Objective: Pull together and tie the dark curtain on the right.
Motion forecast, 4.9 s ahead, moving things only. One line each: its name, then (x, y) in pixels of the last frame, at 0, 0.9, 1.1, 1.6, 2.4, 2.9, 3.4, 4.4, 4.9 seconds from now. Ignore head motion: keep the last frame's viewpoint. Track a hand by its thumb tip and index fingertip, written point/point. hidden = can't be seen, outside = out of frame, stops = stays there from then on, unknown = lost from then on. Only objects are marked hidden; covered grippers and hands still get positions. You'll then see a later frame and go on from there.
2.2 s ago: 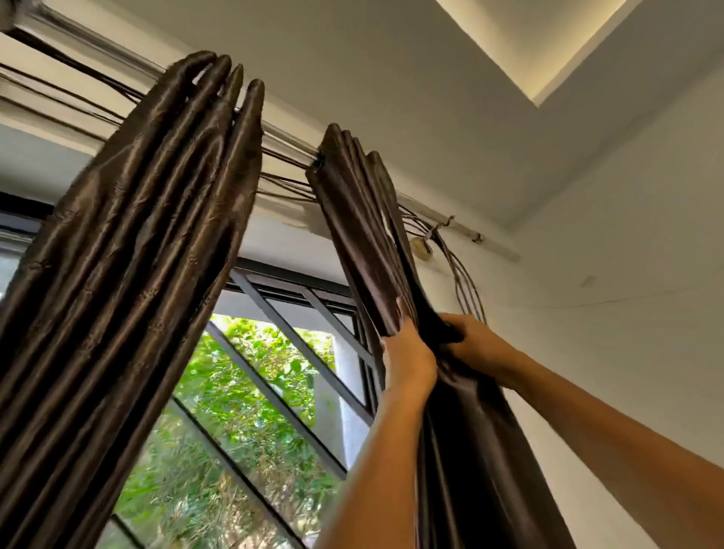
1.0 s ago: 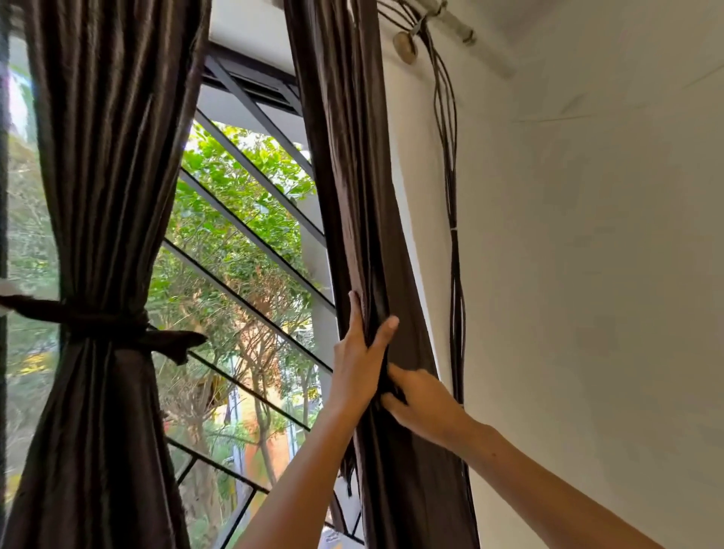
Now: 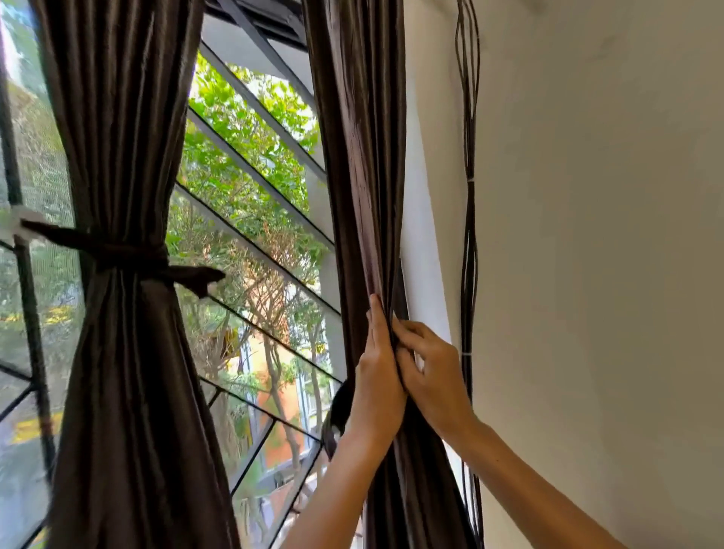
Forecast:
dark brown curtain: (385, 334) (435, 385) (435, 380) (431, 369) (420, 367) (432, 368) (442, 375) (447, 383) (430, 384)
dark fabric curtain tieback: (337, 413) hidden hidden hidden (326, 420) (331, 424) (321, 432) (317, 457) (280, 455)
left hand: (402, 345)/(373, 292) (380, 415)/(369, 389) (372, 404)/(361, 384) (355, 417)/(354, 409) (344, 434)/(348, 385) (375, 425)/(369, 410) (363, 432)/(354, 418) (336, 455)/(326, 457) (309, 468)/(323, 440)
right hand: (395, 338)/(381, 311) (431, 421)/(440, 375) (411, 439)/(397, 418) (382, 420)/(405, 386) (393, 415)/(409, 398) (385, 425)/(394, 425) (369, 455)/(384, 458) (384, 439)/(396, 400) (362, 426)/(374, 417)

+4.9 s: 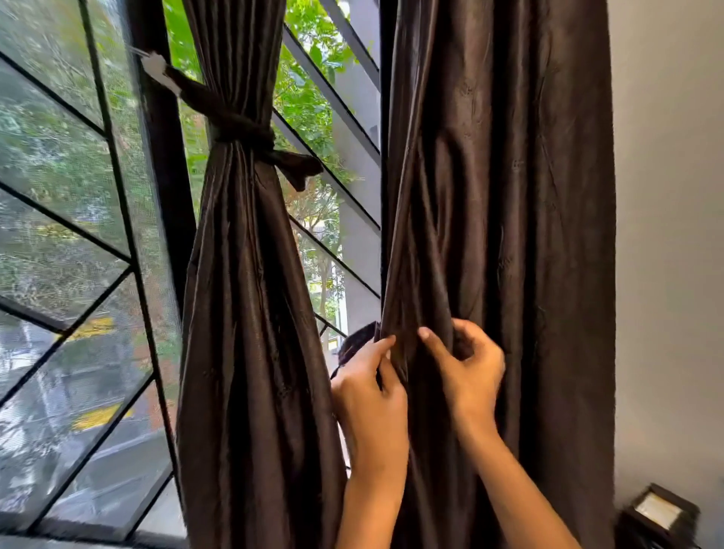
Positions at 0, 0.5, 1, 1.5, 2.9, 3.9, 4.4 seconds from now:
dark brown curtain: (496, 294) (506, 306) (518, 281) (503, 273) (501, 296) (493, 266) (475, 275)
dark fabric curtain tieback: (358, 341) (391, 340) (392, 336) (393, 333) (408, 335) (414, 332) (406, 337)
left hand: (383, 353)/(395, 332) (423, 345)/(430, 326) (434, 334)/(434, 306) (421, 354)/(430, 313) (440, 336)/(437, 320) (444, 335)/(439, 317) (429, 337)/(423, 322)
right hand: (422, 329)/(432, 323) (431, 366)/(420, 343) (451, 316)/(494, 278) (428, 327)/(447, 289) (464, 322)/(492, 291) (466, 315)/(501, 287) (425, 319)/(425, 299)

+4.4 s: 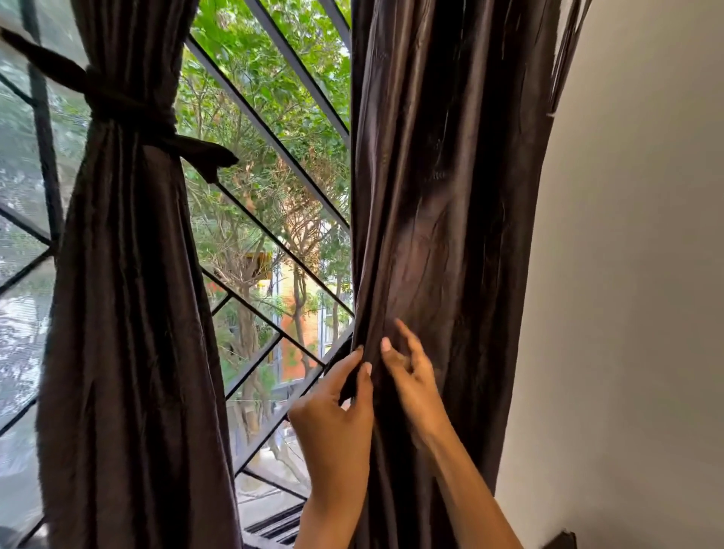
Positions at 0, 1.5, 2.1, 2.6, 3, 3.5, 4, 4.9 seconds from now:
dark brown curtain: (439, 300) (436, 316) (456, 312) (449, 304) (426, 305) (434, 314) (447, 311) (425, 327)
dark fabric curtain tieback: (343, 364) (351, 384) (351, 363) (341, 360) (316, 367) (337, 357) (348, 364) (353, 353)
left hand: (371, 368)/(365, 349) (377, 369)/(377, 360) (380, 375)/(386, 357) (363, 370)/(366, 358) (350, 377)/(361, 359) (367, 365)/(364, 356) (380, 378)/(384, 364) (376, 366)/(376, 361)
right hand: (377, 344)/(386, 320) (383, 345)/(373, 342) (399, 391)/(405, 344) (391, 358)/(450, 324) (387, 376)/(391, 359) (384, 372)/(377, 359) (380, 400)/(379, 373) (409, 379)/(414, 374)

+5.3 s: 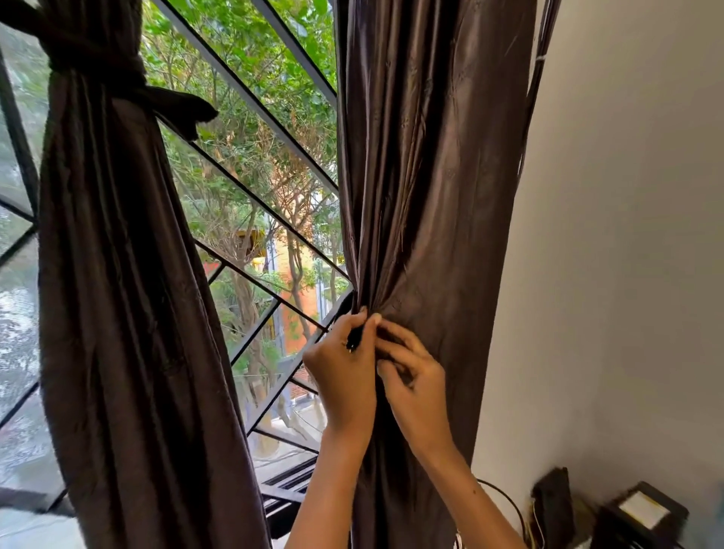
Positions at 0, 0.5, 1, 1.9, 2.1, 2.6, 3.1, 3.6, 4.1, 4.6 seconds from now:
dark brown curtain: (421, 283) (402, 293) (401, 291) (398, 285) (398, 291) (396, 286) (393, 286) (383, 283) (380, 270) (378, 274)
dark fabric curtain tieback: (344, 309) (352, 329) (351, 326) (358, 330) (356, 332) (357, 332) (354, 328) (357, 329) (342, 316) (344, 316)
left hand: (379, 314)/(373, 312) (371, 317)/(369, 321) (374, 311)/(371, 320) (381, 310)/(377, 321) (376, 311)/(372, 320) (375, 312)/(373, 320) (375, 308)/(373, 319) (377, 317)/(376, 321) (373, 330)/(373, 292) (385, 320)/(392, 300)
right hand: (379, 357)/(365, 330) (403, 322)/(419, 306) (388, 338)/(383, 317) (379, 350)/(368, 327) (398, 321)/(408, 296) (394, 333)/(402, 309) (381, 341)/(378, 322) (390, 339)/(389, 307) (379, 341)/(383, 303) (382, 349)/(383, 307)

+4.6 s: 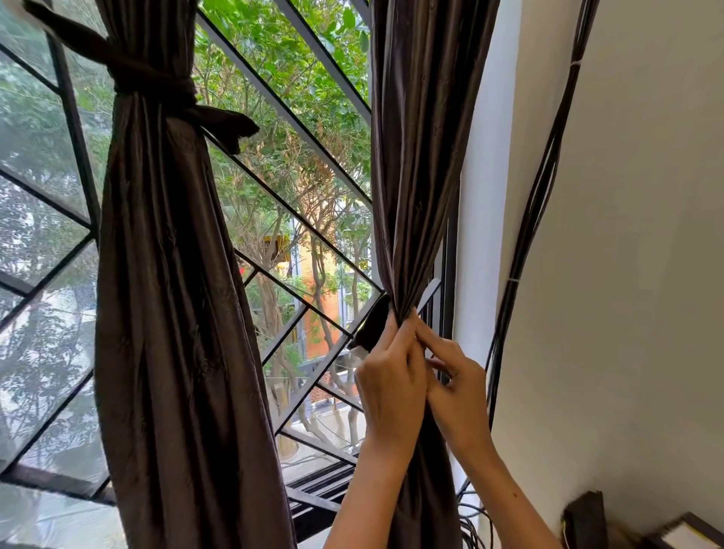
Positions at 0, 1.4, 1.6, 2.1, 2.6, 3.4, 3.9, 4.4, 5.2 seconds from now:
dark brown curtain: (407, 283) (421, 277) (414, 274) (420, 277) (430, 281) (423, 273) (416, 266) (436, 264) (430, 268)
dark fabric curtain tieback: (373, 324) (432, 334) (412, 329) (424, 347) (432, 349) (448, 322) (425, 310) (441, 315) (439, 319)
left hand: (415, 329)/(421, 309) (417, 325)/(412, 312) (423, 334)/(413, 311) (427, 340)/(432, 327) (420, 319)/(421, 326) (403, 324)/(420, 331) (406, 325)/(415, 313) (425, 326)/(427, 312) (434, 314)/(432, 297)
right hand: (410, 358)/(413, 316) (429, 328)/(428, 327) (444, 312)/(420, 305) (420, 383)/(409, 307) (428, 367)/(420, 335) (459, 317)/(451, 312) (442, 321)/(424, 296) (434, 338)/(435, 324) (451, 328)/(450, 318)

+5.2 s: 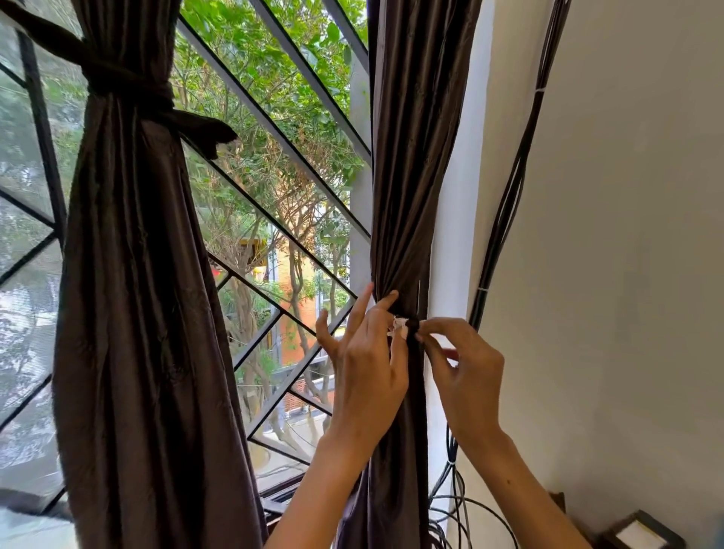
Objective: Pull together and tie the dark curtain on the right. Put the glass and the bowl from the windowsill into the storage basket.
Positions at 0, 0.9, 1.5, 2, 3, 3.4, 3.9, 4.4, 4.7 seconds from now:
dark brown curtain: (400, 277) (397, 278) (400, 293) (431, 278) (449, 280) (432, 288) (432, 288) (432, 288) hidden
dark fabric curtain tieback: (408, 326) (404, 327) (402, 331) (433, 331) (450, 324) (433, 325) hidden hidden hidden
left hand: (403, 321)/(403, 304) (389, 318)/(388, 324) (361, 308)/(363, 312) (419, 312)/(407, 322) (442, 318)/(425, 313) (401, 404)/(387, 387) outside outside outside
right hand: (420, 335)/(419, 326) (398, 343)/(402, 331) (418, 347)/(431, 353) (449, 339)/(453, 348) (471, 329)/(479, 328) (428, 377)/(425, 377) outside outside outside

